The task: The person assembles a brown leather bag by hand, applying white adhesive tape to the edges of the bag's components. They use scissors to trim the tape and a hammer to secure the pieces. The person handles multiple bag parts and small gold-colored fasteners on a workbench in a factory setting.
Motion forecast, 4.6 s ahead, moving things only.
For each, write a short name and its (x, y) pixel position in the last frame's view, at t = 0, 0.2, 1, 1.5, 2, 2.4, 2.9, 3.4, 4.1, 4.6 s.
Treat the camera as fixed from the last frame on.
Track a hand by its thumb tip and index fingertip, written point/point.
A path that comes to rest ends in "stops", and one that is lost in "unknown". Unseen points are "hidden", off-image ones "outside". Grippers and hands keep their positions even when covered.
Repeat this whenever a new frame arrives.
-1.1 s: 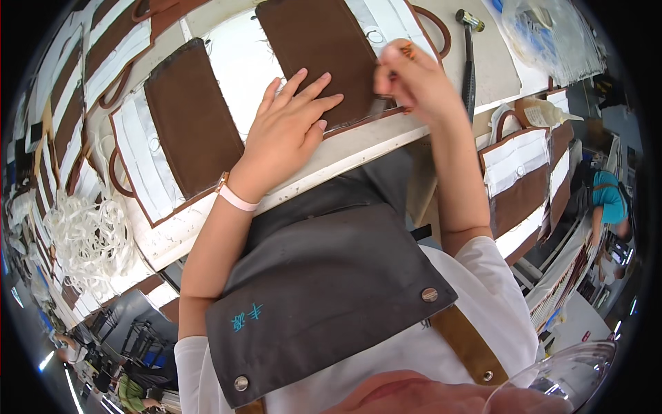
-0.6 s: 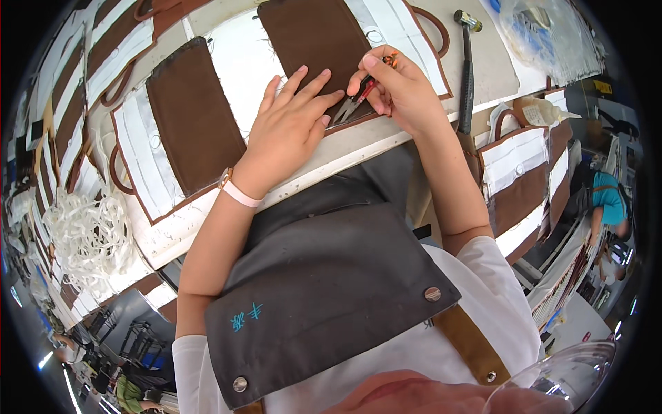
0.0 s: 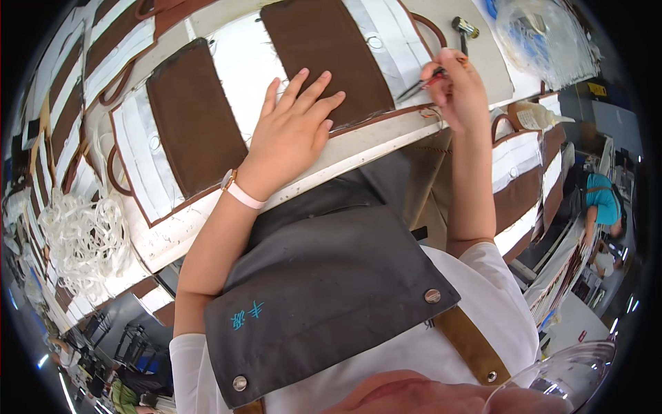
red-handled thread snips: (422, 83) (368, 96) (356, 92) (459, 53) (449, 62) (480, 70) stops
left hand: (323, 120)/(339, 95) (317, 119)/(333, 94) (297, 116)/(309, 87) (291, 119)/(306, 90) (306, 126)/(320, 113) (310, 129)/(325, 125) (316, 132)/(329, 130) (318, 125)/(334, 114) (316, 115)/(340, 88) (327, 135)/(328, 133)
right hand: (443, 49)/(436, 58) (383, 53)/(381, 62) (360, 53)/(355, 62) (465, 47)/(458, 45) (452, 72)/(452, 59) (452, 79)/(450, 66) (348, 138)/(346, 131) (349, 141)/(343, 130) (359, 132)/(349, 123) (358, 127)/(358, 127)

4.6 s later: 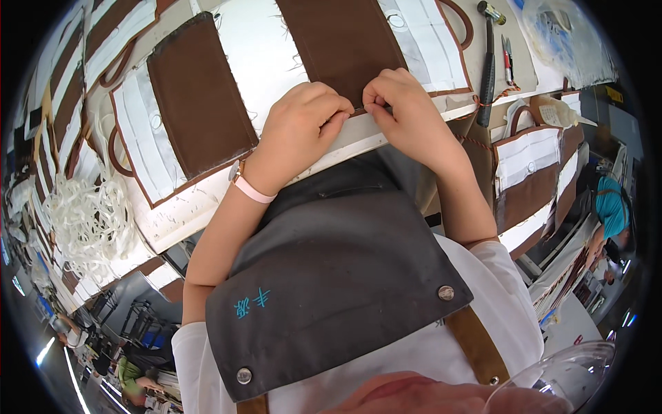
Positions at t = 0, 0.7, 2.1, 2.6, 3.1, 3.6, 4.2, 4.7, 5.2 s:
black-handled hammer: (488, 60) (488, 60) (531, 38) (464, 79) (422, 36) (440, 39) (439, 142) (434, 153) (443, 143)
left hand: (343, 113)/(344, 111) (344, 134)/(357, 113) (349, 126)/(363, 106) (371, 103)/(377, 97) (376, 105)/(382, 104) (344, 100)/(339, 73) (331, 112)/(317, 70) (329, 110)/(316, 70) (352, 128)/(363, 118)
right hand: (377, 107)/(376, 107) (387, 111)/(375, 91) (525, 27)/(517, 7) (447, 46)/(450, 69) (383, 22)/(403, 24) (416, 24)/(437, 41) (411, 129)/(433, 137) (408, 142)/(430, 148) (419, 135)/(439, 145)

